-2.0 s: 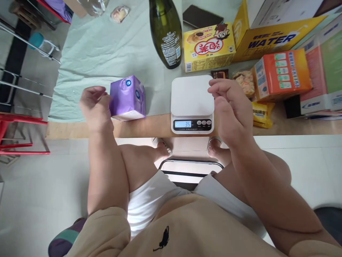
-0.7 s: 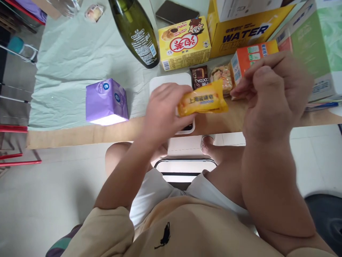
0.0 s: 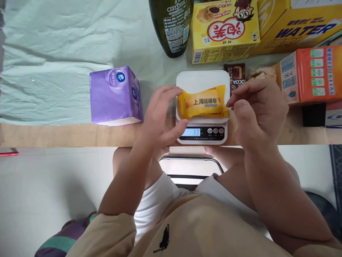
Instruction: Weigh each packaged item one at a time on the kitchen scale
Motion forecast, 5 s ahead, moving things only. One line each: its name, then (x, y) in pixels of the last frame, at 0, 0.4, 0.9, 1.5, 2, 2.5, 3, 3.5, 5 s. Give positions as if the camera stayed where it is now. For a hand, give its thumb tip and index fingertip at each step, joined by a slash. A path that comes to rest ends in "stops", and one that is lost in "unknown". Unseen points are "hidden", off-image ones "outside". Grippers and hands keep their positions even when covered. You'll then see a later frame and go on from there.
yellow soap packet: (203, 103) (203, 103) (188, 106) (154, 96) (157, 98) (157, 87) stops
clear-wrapped pastry: (262, 74) (262, 74) (262, 74) (262, 74) (262, 74) (262, 74) (261, 90) (245, 118) (194, 99)
left hand: (185, 123)/(182, 94) (190, 121)/(183, 90) (174, 106)/(172, 90) (146, 90)/(141, 77) (144, 82)/(137, 72) (176, 109)/(177, 92) (182, 115)/(184, 108) (179, 116)/(182, 111) (172, 107)/(178, 102)
right hand: (235, 101)/(228, 98) (223, 101)/(226, 87) (206, 129)/(202, 105) (218, 136)/(200, 110) (239, 104)/(232, 90) (230, 105)/(242, 80) (230, 113)/(238, 96) (235, 125)/(232, 118) (234, 99)/(228, 87)

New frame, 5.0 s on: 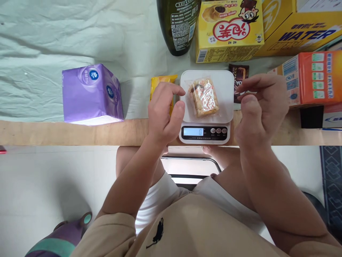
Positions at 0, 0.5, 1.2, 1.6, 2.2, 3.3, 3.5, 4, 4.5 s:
clear-wrapped pastry: (204, 97) (205, 97) (158, 89) (169, 93) stops
brown cocoa packet: (239, 79) (239, 79) (239, 79) (239, 79) (239, 79) (202, 105) (203, 105) (203, 105) (207, 105)
left hand: (182, 105)/(186, 100) (191, 106)/(193, 101) (153, 86)/(143, 79) (169, 87)/(162, 85) (144, 89)/(148, 84) (188, 127)/(189, 119) (196, 134)/(194, 123) (194, 132)/(192, 121) (197, 134)/(191, 131)
right hand: (243, 99)/(237, 87) (225, 103)/(216, 93) (220, 111)/(208, 100) (224, 109)/(212, 101) (241, 87)/(243, 76) (217, 101)/(208, 98) (233, 102)/(220, 99) (228, 105)/(217, 105) (206, 116)/(199, 109)

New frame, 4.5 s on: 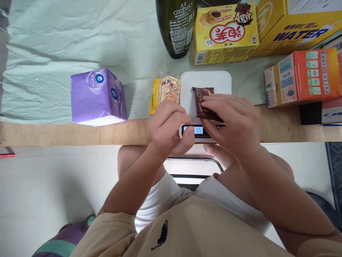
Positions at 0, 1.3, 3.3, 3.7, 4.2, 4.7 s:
brown cocoa packet: (204, 102) (143, 94) stops
orange multipack: (305, 77) (305, 77) (296, 59) (216, 78) (217, 83) (217, 83)
left hand: (195, 129)/(190, 128) (142, 106)/(144, 96) outside/(313, 67) (221, 78)/(227, 87) (142, 83)/(156, 104) (147, 103)/(154, 115)
right hand: (205, 114)/(198, 108) (194, 112)/(181, 102) outside (263, 86)/(238, 78) (276, 89)/(259, 86) (261, 93)/(251, 85)

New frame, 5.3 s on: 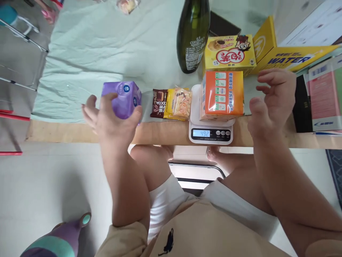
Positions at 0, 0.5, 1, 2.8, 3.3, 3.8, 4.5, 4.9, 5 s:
orange multipack: (223, 94) (222, 95) hidden (135, 92) stops
purple tissue pack: (122, 99) (110, 95) (107, 96) (103, 95) stops
green toothpaste box: outside outside outside outside outside (306, 86) (221, 94) stops
left hand: (138, 112)/(118, 95) (130, 111)/(112, 92) (106, 105)/(89, 96) (317, 116)/(322, 114) outside unknown
right hand: (250, 102)/(255, 80) (212, 120)/(212, 73) unknown

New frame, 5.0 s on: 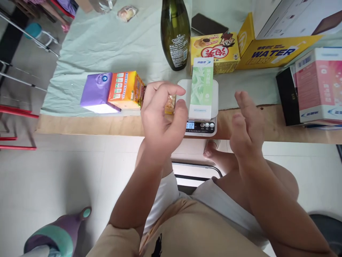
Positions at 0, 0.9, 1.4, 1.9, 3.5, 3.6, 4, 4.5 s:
green toothpaste box: (201, 89) (201, 89) (201, 89) (201, 89) hidden (168, 108) (128, 128) (131, 129)
left hand: (188, 98)/(185, 98) (158, 145)/(161, 143) (153, 142)/(155, 138) (156, 164)/(159, 158) (127, 122)/(135, 109) (69, 118)/(83, 112) (83, 121)/(86, 125) (92, 117)/(96, 123)
right hand: (235, 116)/(235, 92) (171, 228)/(169, 216) (168, 221)/(165, 210) (164, 184)/(167, 174) unknown

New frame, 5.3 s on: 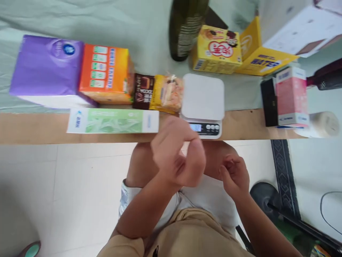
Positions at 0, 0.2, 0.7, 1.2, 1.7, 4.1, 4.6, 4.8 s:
pink toothpaste box: (292, 96) (292, 96) (289, 93) (303, 118) (213, 84) (125, 118) (113, 115) (107, 114)
left hand: (197, 131)/(192, 150) (271, 156)/(271, 154) (264, 135)/(268, 140) (262, 134)/(260, 133) (191, 130)/(198, 118) (32, 129)/(28, 123) unknown
right hand: (219, 165)/(221, 162) (255, 155)/(261, 151) (270, 117)/(290, 107) (294, 150)/(316, 140) (216, 118)/(220, 105) (141, 136)/(129, 122) (144, 143)/(134, 119) unknown

